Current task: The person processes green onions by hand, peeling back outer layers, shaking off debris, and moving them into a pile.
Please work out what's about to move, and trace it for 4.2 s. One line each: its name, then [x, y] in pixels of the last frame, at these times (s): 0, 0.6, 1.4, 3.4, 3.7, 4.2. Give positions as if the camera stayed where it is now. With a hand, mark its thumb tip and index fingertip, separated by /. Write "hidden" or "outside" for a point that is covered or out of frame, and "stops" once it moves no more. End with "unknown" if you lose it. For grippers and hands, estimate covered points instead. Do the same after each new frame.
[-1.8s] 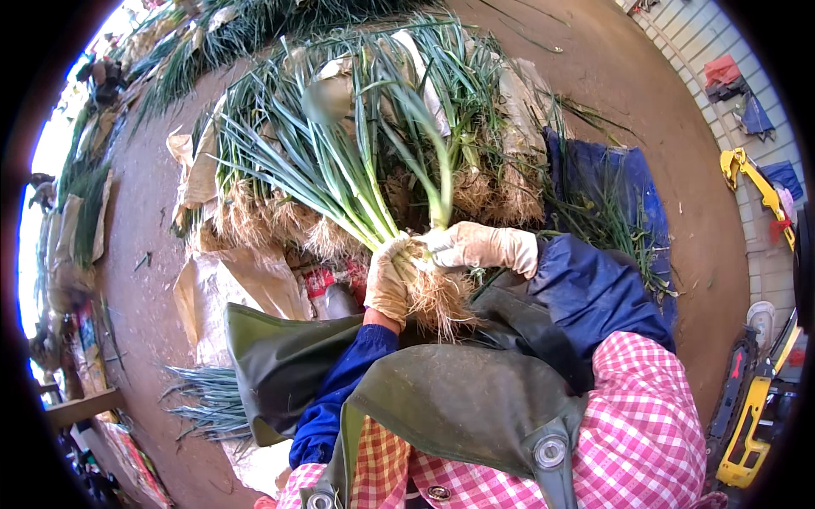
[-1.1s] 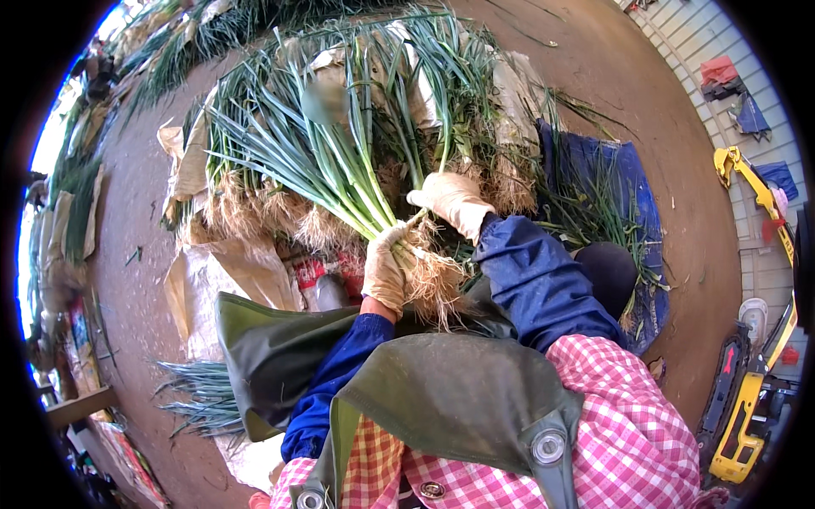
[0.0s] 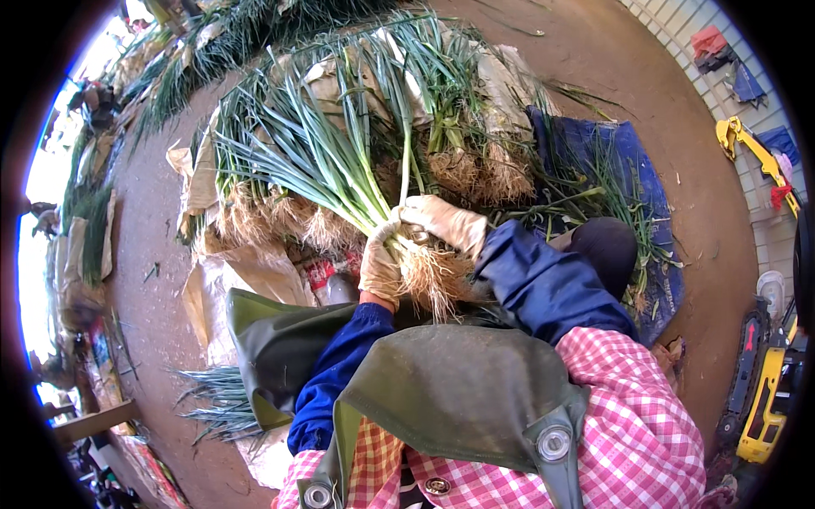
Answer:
bunch of green onions: [359, 195] [355, 209] [354, 197] [342, 181] [350, 183] [362, 181]
left hand: [394, 222]/[401, 215] [396, 236]/[399, 228] [394, 223]/[396, 222] [371, 208]/[375, 199] [367, 215]/[378, 204] [387, 207]/[398, 200]
right hand: [395, 210]/[393, 220] [418, 246]/[422, 251] [398, 184]/[402, 197] [485, 245]/[489, 240] [412, 233]/[415, 239] [414, 245]/[420, 243]

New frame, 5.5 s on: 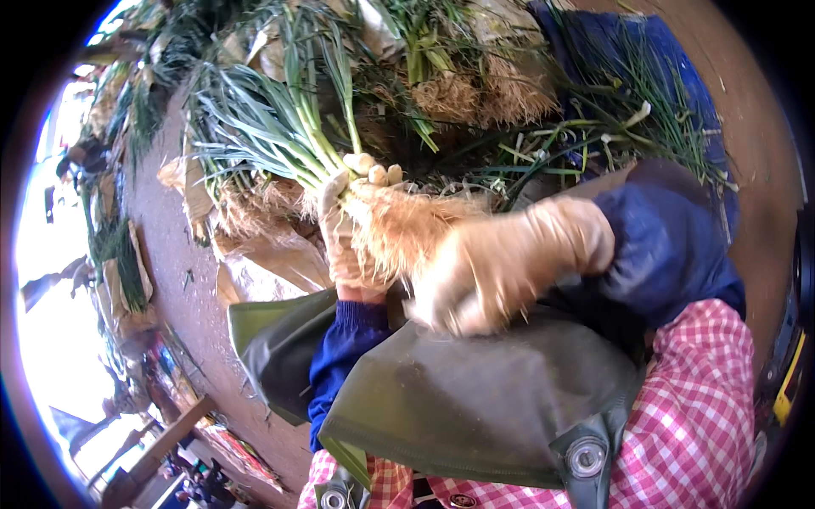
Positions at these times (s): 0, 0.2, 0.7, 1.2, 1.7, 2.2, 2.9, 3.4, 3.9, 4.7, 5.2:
bunch of green onions: [312, 143] [318, 141] [128, 214] hidden hidden hidden hidden hidden hidden [39, 207] hidden
left hand: [347, 177]/[359, 168] [360, 176]/[369, 164] [129, 367]/[123, 337] unknown
right hand: [455, 309]/[446, 309] [517, 165]/[506, 153] [566, 52]/[544, 39] [699, 46]/[685, 37] [418, 156]/[376, 108] unknown

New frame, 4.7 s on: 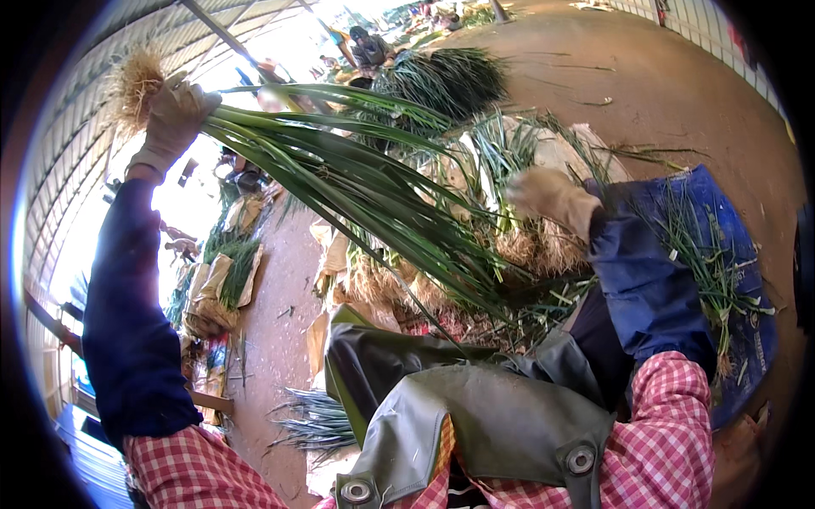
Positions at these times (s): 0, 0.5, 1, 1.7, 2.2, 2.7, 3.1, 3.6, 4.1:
bunch of green onions: [312, 163] [318, 165] [322, 166] [341, 156] [339, 160] [330, 163] [321, 179] [346, 170] [320, 120]
left hand: [203, 98]/[209, 97] [216, 105]/[228, 99] [222, 111]/[231, 101] [245, 95]/[255, 87] [243, 97]/[253, 91] [237, 99]/[244, 99] [227, 131]/[229, 130] [253, 133]/[262, 118] [190, 119]/[204, 114]
right hand: [516, 208]/[522, 208] [397, 184]/[409, 180] [392, 198]/[407, 193] [365, 174]/[364, 154] [398, 220]/[403, 224] [388, 147]/[391, 159] [309, 134]/[328, 137] [336, 148]/[347, 140] [610, 204]/[615, 205]

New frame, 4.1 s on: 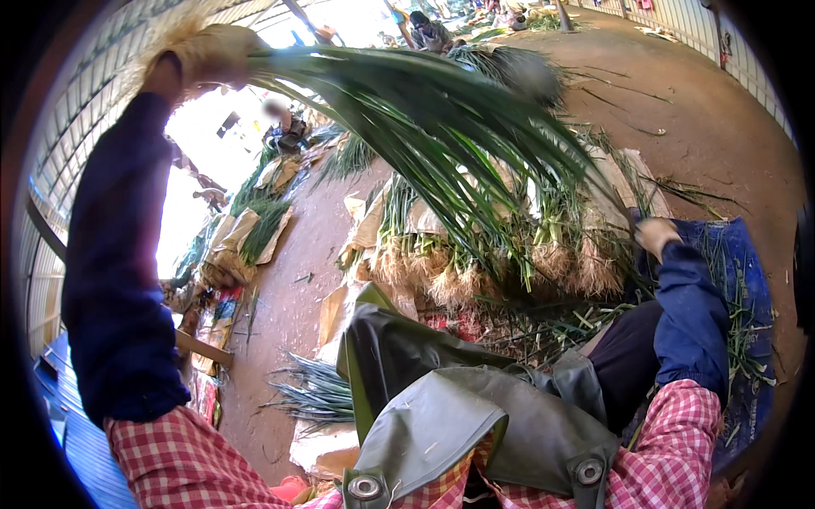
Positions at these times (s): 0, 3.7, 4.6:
bunch of green onions: [369, 99] [332, 97] [347, 183]
left hand: [233, 74]/[248, 71] [158, 99]/[155, 88] [305, 105]/[319, 97]
right hand: [636, 238]/[641, 240] [516, 250]/[518, 262] [320, 134]/[297, 162]

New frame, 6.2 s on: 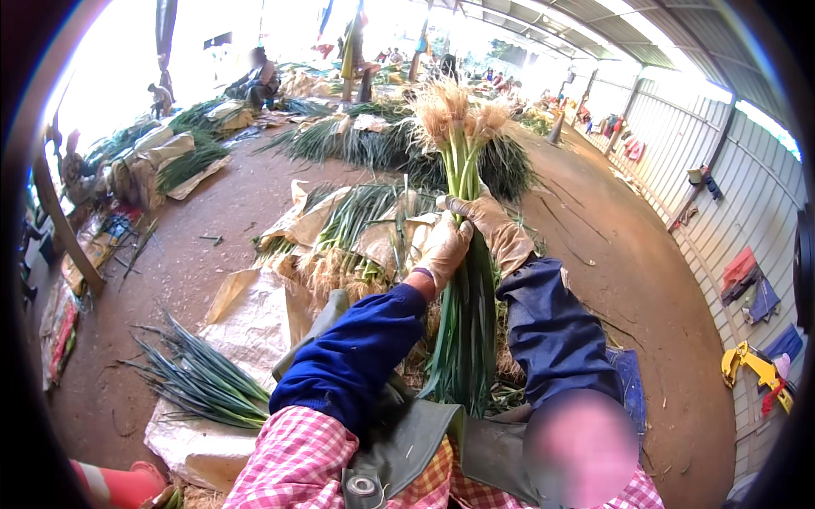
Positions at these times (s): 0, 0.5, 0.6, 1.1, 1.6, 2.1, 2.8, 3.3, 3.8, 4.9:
bunch of green onions: [466, 235] [467, 219] [457, 208] [449, 214] [456, 226] [450, 267] [255, 384] [217, 406] [226, 373] [252, 330]
bunch of untrimmed green onions: [480, 286] [480, 286] [480, 286] [480, 286] [480, 286] [480, 286] [480, 286] [480, 286] [505, 301] [482, 300]
left hand: [469, 224]/[464, 218] [461, 204]/[449, 207] [415, 154]/[427, 166] [420, 115]/[422, 132] [422, 317]/[453, 288] [437, 194]/[472, 192] [143, 260]/[138, 256] [255, 432]/[262, 434] [251, 408]/[248, 410] [487, 296]/[472, 285]
right hand: [444, 196]/[448, 182] [444, 180]/[442, 163] [436, 163]/[432, 146] [426, 177]/[440, 152] [427, 189]/[427, 173] [435, 238]/[423, 218] [478, 211]/[466, 213] [494, 318]/[482, 323] [507, 316]/[511, 312] [533, 279]/[527, 277]

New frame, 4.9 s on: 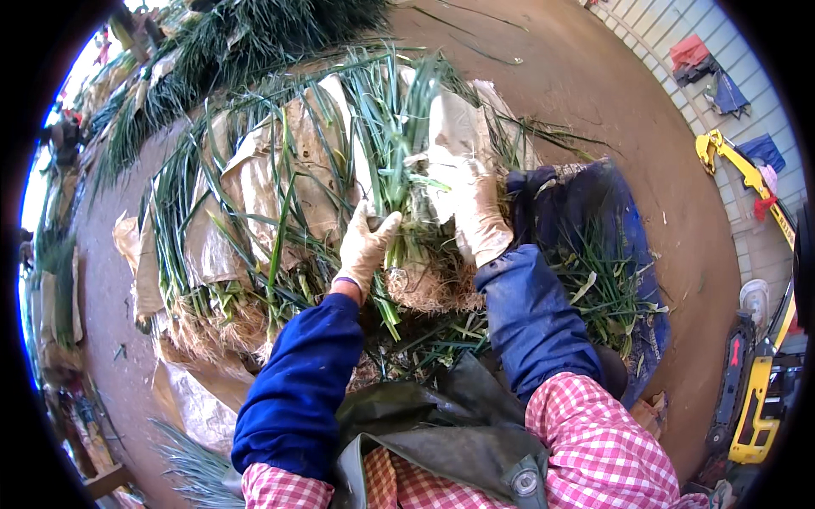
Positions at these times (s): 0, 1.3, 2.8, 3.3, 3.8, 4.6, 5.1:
bunch of untrimmed green onions: [397, 185] [331, 198] [405, 152] [370, 112] [291, 226] stops
white woven sack: [318, 153] [318, 153] [264, 168] [344, 140] [388, 132] [406, 157] [406, 157]
beige woven sack: [458, 146] [423, 139] [480, 132] stops
heap of green leaf scraps: [439, 341] [439, 341] [439, 341] [439, 341] [439, 341] [430, 354] [548, 324]
left hand: [399, 219]/[368, 202] [341, 227]/[336, 214] [304, 203]/[300, 195] [447, 233]/[447, 227] [478, 238]/[475, 224] [391, 393]/[388, 387] [379, 357]/[353, 355]
right hand: [464, 156]/[452, 156] [469, 153]/[471, 142] [422, 152]/[429, 141] [298, 185]/[302, 160] [392, 160]/[396, 131] [461, 360]/[469, 361] [423, 333]/[449, 308]

